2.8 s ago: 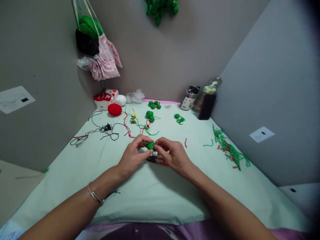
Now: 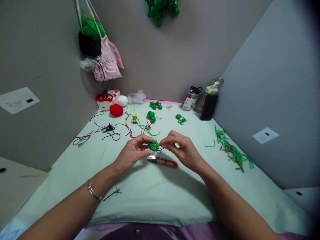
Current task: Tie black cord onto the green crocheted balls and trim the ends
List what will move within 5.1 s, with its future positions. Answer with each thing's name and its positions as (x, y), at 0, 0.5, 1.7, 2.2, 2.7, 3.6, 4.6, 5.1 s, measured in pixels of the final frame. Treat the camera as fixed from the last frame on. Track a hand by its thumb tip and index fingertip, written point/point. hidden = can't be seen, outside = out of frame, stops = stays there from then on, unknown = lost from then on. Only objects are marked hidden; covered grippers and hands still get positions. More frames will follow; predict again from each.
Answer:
short black cord: (159, 150) (161, 150) (158, 150) (159, 151) (160, 152) (158, 143) (165, 151) (163, 152)
right hand: (163, 144)/(159, 146) (165, 144)/(160, 147) (162, 144)/(158, 145) (159, 152)/(154, 151) (171, 163)/(168, 168) (167, 143)/(162, 146) (163, 145)/(160, 148) (160, 146)/(159, 148)

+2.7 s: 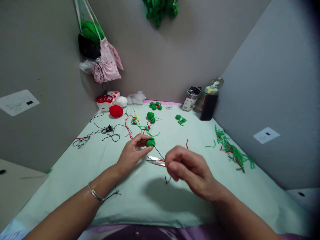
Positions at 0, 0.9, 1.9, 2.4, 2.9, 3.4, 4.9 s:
green crocheted ball: (150, 143) (151, 142) (155, 148) (154, 147) (155, 149) (152, 150) (143, 141)
short black cord: (159, 153) (157, 145) (165, 152) (163, 153) hidden hidden (155, 148)
left hand: (154, 147)/(152, 140) (153, 147)/(152, 138) (157, 155)/(155, 146) (157, 153)/(156, 145) (157, 154)/(157, 146) (157, 155)/(157, 152) (145, 137)/(148, 136)
right hand: (170, 164)/(168, 169) (167, 144)/(162, 147) (162, 146)/(160, 149) (160, 147)/(159, 149) (161, 148)/(159, 148) (158, 150)/(156, 154) (176, 132)/(178, 131)

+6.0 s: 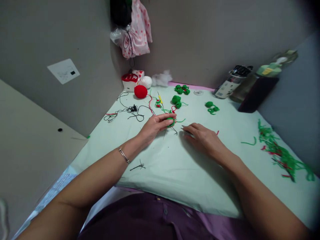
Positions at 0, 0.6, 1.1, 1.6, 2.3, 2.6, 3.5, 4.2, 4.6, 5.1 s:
green crocheted ball: (170, 122) (169, 122) (167, 122) (173, 126) (180, 136) (180, 136) (174, 128) (174, 130) (176, 133) (176, 133)
orange thread snips: (187, 131) (187, 131) (187, 131) (190, 130) (191, 129) (192, 129) (190, 130) (191, 129) (188, 132) (195, 126)
short black cord: (175, 131) (175, 131) (175, 129) hidden hidden hidden (193, 133) (191, 130) (187, 124) (186, 123)
left hand: (175, 121)/(177, 115) (173, 119)/(177, 116) (173, 118)/(177, 113) (179, 129)/(181, 117) (187, 135)/(193, 131) (187, 131)/(190, 131) (183, 127)/(186, 123) (182, 132)/(185, 118) (183, 136)/(189, 121) (183, 137)/(187, 119)
right hand: (186, 135)/(182, 131) (117, 205)/(124, 206) (115, 206)/(123, 210) (194, 127)/(188, 128) (190, 133)/(180, 129) (199, 127)/(200, 136) (198, 128)/(198, 126) (198, 129)/(193, 133) (195, 129)/(192, 139) (203, 124)/(196, 132)

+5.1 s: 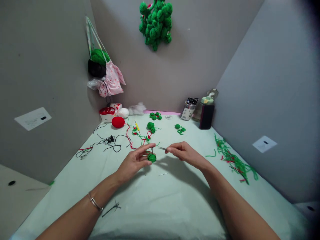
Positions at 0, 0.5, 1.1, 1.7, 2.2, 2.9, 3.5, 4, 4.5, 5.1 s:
green crocheted ball: (152, 158) (154, 161) (156, 167) (156, 169) (150, 158) (140, 153) stops
orange thread snips: (165, 149) (158, 157) (165, 143) (166, 143) (170, 146) stops
short black cord: (152, 151) (154, 153) (158, 158) (163, 167) (203, 144) stops
tangled black cord bundle: (110, 140) (110, 140) (110, 140) (110, 140) (110, 140) (110, 140) (104, 131) (111, 141) (110, 139) (87, 136)
loose black cord strand: (114, 148) (114, 148) (114, 148) (114, 148) (114, 148) (114, 148) (114, 148) hidden hidden (117, 139)
left hand: (153, 163)/(156, 145) (154, 166)/(158, 147) (155, 173)/(161, 152) (153, 174)/(161, 153) (148, 158)/(153, 150) (116, 132)/(119, 131) (104, 116)/(105, 116) (111, 115)/(112, 115) (109, 111)/(112, 111) (104, 120)/(104, 115)
right hand: (167, 148)/(166, 155) (160, 157)/(161, 165) (161, 154)/(157, 150) (161, 154)/(159, 156) (209, 137)/(208, 133) (190, 140)/(189, 138) (179, 142)/(177, 144) (151, 147)/(148, 147) (106, 117)/(106, 119) (121, 136)/(119, 136)

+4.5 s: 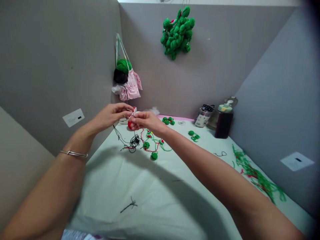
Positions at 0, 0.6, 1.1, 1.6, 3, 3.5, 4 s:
tangled black cord bundle: (134, 141) (116, 136) (116, 136) (116, 136) (116, 136) (116, 136) (119, 137)
loose black cord strand: hidden (133, 141) (141, 126) (142, 129) (115, 128) (105, 153) (105, 153)
red and black yarn scrap: (108, 150) (108, 150) (108, 150) (108, 150) (127, 147) (140, 143) hidden
left hand: (133, 115)/(135, 115) (125, 122)/(125, 118) (134, 130)/(136, 134) (126, 124)/(127, 127) (105, 107)/(103, 112) (113, 131)/(115, 125) (122, 135)/(121, 133)
right hand: (130, 120)/(130, 122) (136, 138)/(135, 138) (144, 118)/(147, 119) (158, 134)/(159, 136) (130, 148)/(129, 146) (148, 144)/(149, 148) (229, 149)/(230, 150)

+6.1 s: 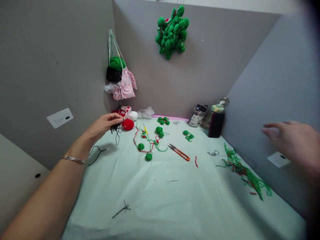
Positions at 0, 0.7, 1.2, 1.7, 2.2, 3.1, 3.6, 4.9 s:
tangled black cord bundle: (116, 127) (131, 132) (131, 133) (115, 124) (111, 125) (147, 126) (162, 134) (179, 133)
left hand: (125, 119)/(124, 120) (141, 124)/(140, 127) (141, 123)/(139, 127) (120, 117)/(118, 122) (118, 117)/(114, 122) (145, 125)/(149, 121) (161, 134)/(160, 131) (167, 137)/(166, 127)
right hand: (258, 128)/(263, 132) (143, 133)/(143, 135) (133, 136)/(135, 137) (211, 112)/(214, 114) (259, 122)/(265, 124) (186, 128)/(183, 133) (178, 137)/(175, 138) (184, 127)/(181, 131)

